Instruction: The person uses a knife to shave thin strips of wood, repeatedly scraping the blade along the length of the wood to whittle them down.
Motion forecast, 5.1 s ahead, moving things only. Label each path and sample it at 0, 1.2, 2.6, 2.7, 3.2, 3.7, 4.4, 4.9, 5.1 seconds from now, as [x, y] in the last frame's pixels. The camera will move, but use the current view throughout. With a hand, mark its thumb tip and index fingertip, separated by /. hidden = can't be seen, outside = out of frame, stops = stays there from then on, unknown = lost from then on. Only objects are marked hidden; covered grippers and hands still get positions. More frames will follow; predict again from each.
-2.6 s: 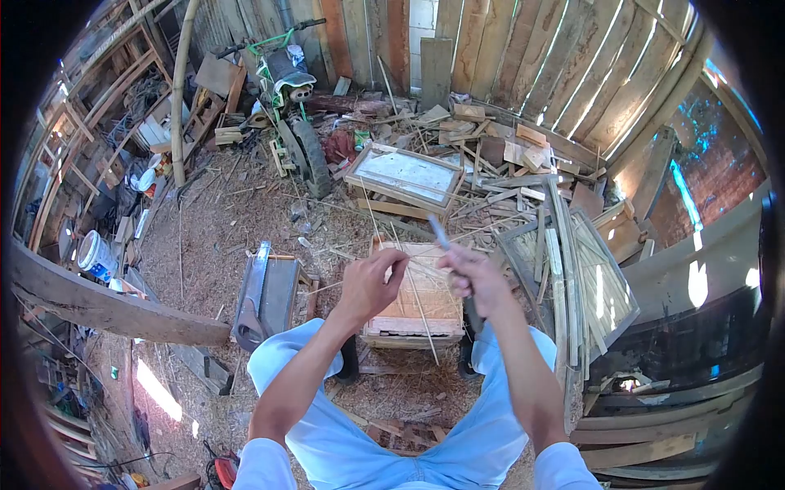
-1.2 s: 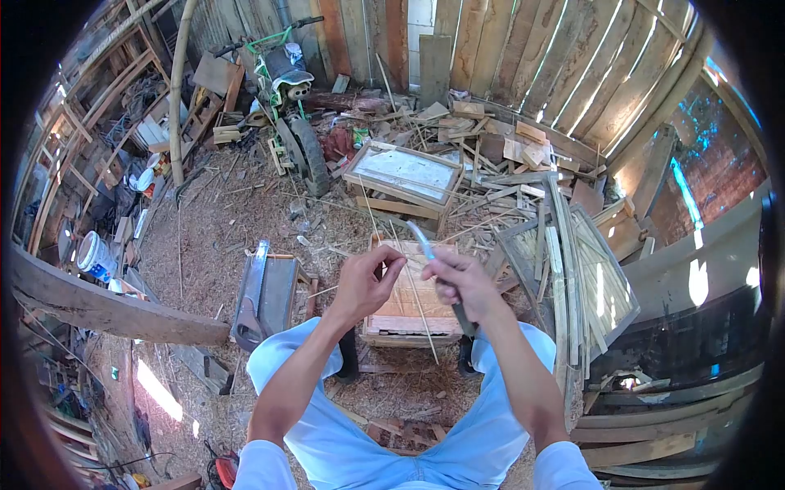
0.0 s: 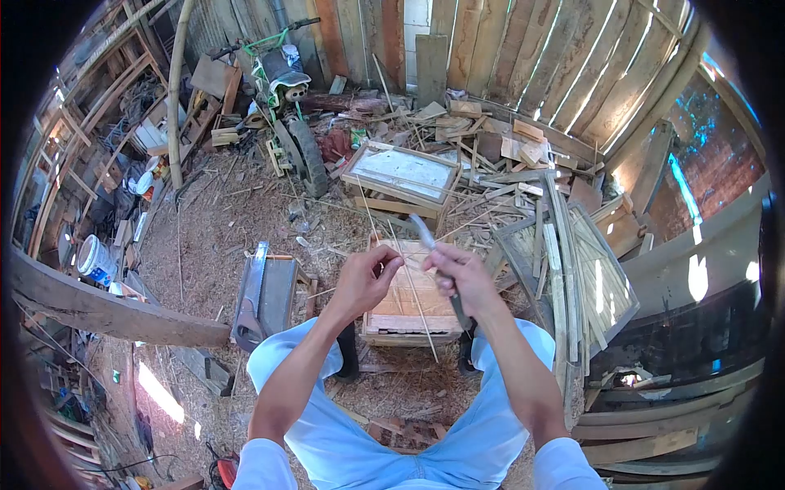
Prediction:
whittling knife: [442, 269] [447, 264] [453, 263] [450, 269] [476, 255] [450, 265] [453, 265] [448, 271] [465, 260]
thin wooden strip: [401, 256] [397, 255] [397, 254] [396, 256] stops
left hand: [399, 260]/[399, 258] [402, 259]/[398, 257] [397, 260]/[393, 258] [397, 261]/[394, 259] [383, 256]/[380, 255] [394, 254]/[392, 249] [394, 256]/[391, 253] stops
right hand: [435, 252]/[426, 244] [443, 248]/[435, 239] [453, 244]/[443, 233] [445, 251]/[434, 239] [476, 233]/[465, 221] [445, 246]/[435, 233] [444, 249]/[434, 238] [440, 253]/[430, 239] [460, 240]/[451, 226]

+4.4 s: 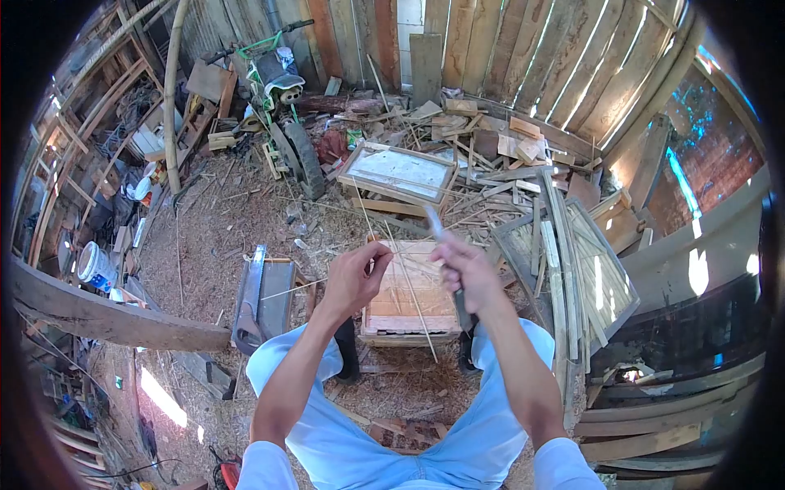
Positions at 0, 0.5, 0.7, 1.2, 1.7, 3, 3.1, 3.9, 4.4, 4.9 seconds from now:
whittling knife: [449, 265] [444, 271] [461, 260] [482, 251] [487, 224] [491, 254] [491, 254] [487, 258] [455, 276] [418, 265]
thin wooden strip: [388, 254] [388, 252] [387, 253] [379, 253] [377, 258] [361, 253] [361, 250] [366, 241] [326, 230] [364, 211]
left hand: [389, 257]/[386, 254] [389, 258]/[386, 254] [385, 257]/[382, 256] [378, 255]/[374, 253] [379, 258]/[377, 254] [280, 241]/[278, 238] [278, 238]/[277, 234] [293, 233]/[292, 229] [265, 203]/[264, 194] [366, 211]/[369, 201]
right hand: [439, 249]/[430, 238] [435, 253]/[425, 239] [455, 240]/[446, 226] [480, 226]/[473, 213] [478, 230]/[490, 205] [486, 262]/[486, 260] [483, 262]/[482, 259] [477, 256]/[478, 251] [444, 279]/[443, 271] [410, 276]/[408, 267]

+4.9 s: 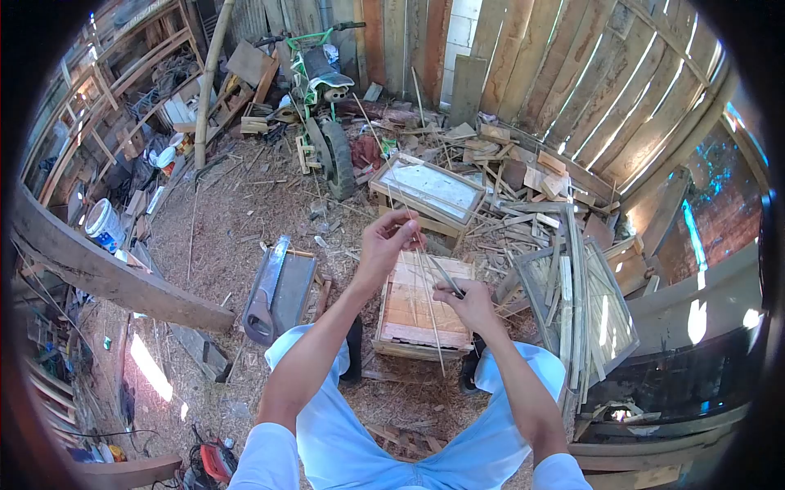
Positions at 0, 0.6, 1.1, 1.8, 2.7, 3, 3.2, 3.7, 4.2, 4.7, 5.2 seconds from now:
whittling knife: [449, 281] [491, 257] [483, 273] [488, 275] [475, 290] [494, 283] [504, 280] [511, 281] [486, 292] [485, 302] [475, 298]
thin wooden strip: [408, 220] [446, 258] [444, 261] [443, 270] [445, 271] [442, 267] [443, 269] [439, 264] [446, 272] [449, 273] [450, 276]
left hand: [413, 222]/[416, 212] [440, 263]/[444, 259] [441, 264]/[443, 259] [440, 271]/[441, 267] [444, 276]/[446, 272] [439, 274]/[443, 270] [438, 275]/[441, 271] [439, 268]/[439, 265] [444, 275]/[444, 270] [448, 277]/[450, 271] [451, 280]/[450, 277]
right hand: [441, 290]/[439, 281] [493, 252]/[485, 231] [483, 261]/[470, 253] [487, 267]/[475, 255] [477, 277]/[466, 261] [492, 271]/[481, 253] [503, 266]/[491, 248] [515, 261]/[506, 242] [485, 274]/[473, 255] [486, 276]/[472, 257] [474, 280]/[460, 272]

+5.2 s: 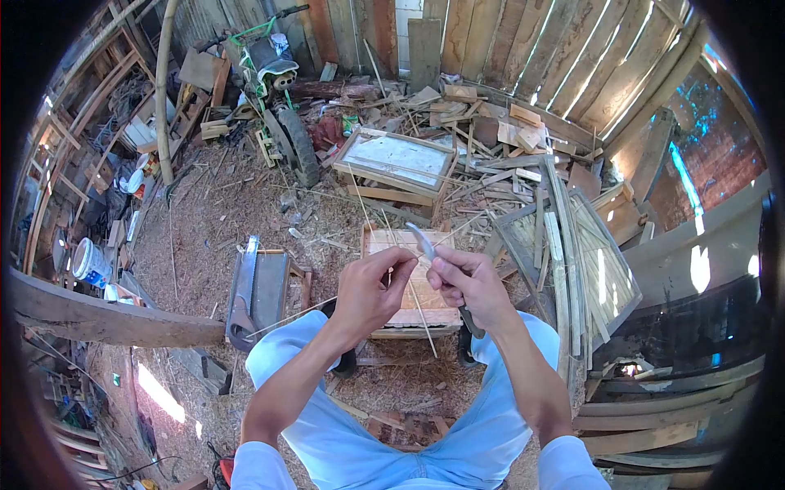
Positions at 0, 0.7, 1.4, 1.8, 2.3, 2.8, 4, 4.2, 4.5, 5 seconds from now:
whittling knife: [444, 278] [480, 265] [479, 256] [473, 259] [477, 259] [500, 251] [501, 248] [441, 280] [502, 254] [420, 267]
thin wooden strip: [411, 257] [410, 262] [411, 266] [402, 261] [405, 266] [397, 265] [393, 259] [406, 257] [382, 256] [370, 241]
left hand: [412, 262]/[411, 258] [404, 268]/[405, 264] [409, 269]/[408, 267] [398, 263]/[398, 264] [405, 270]/[403, 271] [397, 267]/[397, 267] [389, 263]/[389, 261] [406, 261]/[404, 257] [377, 259]/[376, 255] [365, 243]/[364, 239]
right hand: [438, 259]/[423, 250] [486, 231]/[471, 215] [473, 235]/[459, 228] [468, 239]/[456, 218] [468, 241]/[452, 232] [499, 224]/[484, 206] [496, 220]/[485, 205] [438, 255]/[425, 244] [505, 218]/[494, 207] [426, 273]/[421, 258]

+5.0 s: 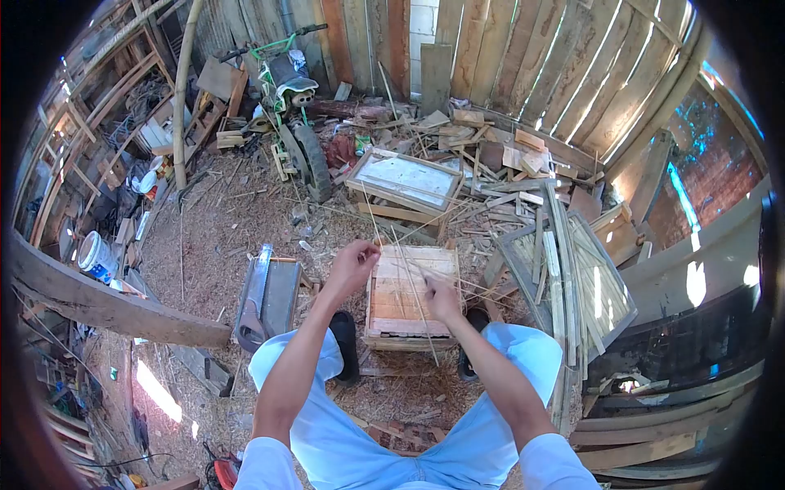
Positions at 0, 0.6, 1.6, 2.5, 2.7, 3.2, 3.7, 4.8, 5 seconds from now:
whittling knife: [426, 281] [427, 305] stops
thin wooden strip: [381, 252] [382, 254] [429, 191] hidden hidden hidden hidden hidden hidden
bundle of thin wooden strips: [407, 186] [407, 186] [407, 186] [424, 104] [422, 139] [396, 201] [399, 190] [388, 179] [391, 172]
left hand: [377, 254]/[377, 250] [382, 260]/[381, 257] [426, 187]/[429, 187] [420, 105]/[423, 102] [422, 127]/[425, 125] [394, 192]/[395, 187] [397, 188]/[398, 183] [396, 185]/[398, 182] [398, 176]/[398, 172]
right hand: [431, 286]/[427, 272] [437, 265]/[427, 245] [457, 195]/[457, 194] [496, 109]/[493, 109] [449, 155]/[448, 155] [415, 243]/[414, 241] [418, 240]/[418, 240] [417, 253]/[414, 253] [418, 249]/[415, 247]

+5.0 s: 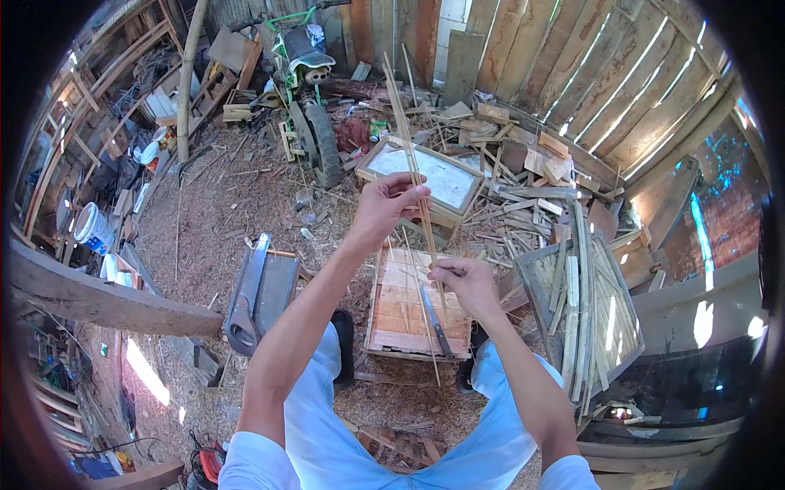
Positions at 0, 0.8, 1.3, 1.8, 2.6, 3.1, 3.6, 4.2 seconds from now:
bundle of thin wooden strips: [415, 175] [446, 193] [427, 178] [431, 175] [431, 178] stops
left hand: [423, 183]/[424, 177] [450, 217]/[450, 210] [430, 178]/[430, 174] [435, 171]/[431, 165] [451, 200]/[452, 187] [436, 201]/[436, 196] [405, 294]/[394, 289] [404, 306]/[403, 298]
right hand: [437, 269]/[433, 264] [450, 249]/[448, 241] [451, 243]/[449, 240] [450, 232]/[448, 230] [466, 199]/[467, 198] [466, 208]/[463, 205] [423, 325]/[429, 327] [423, 321]/[427, 321]

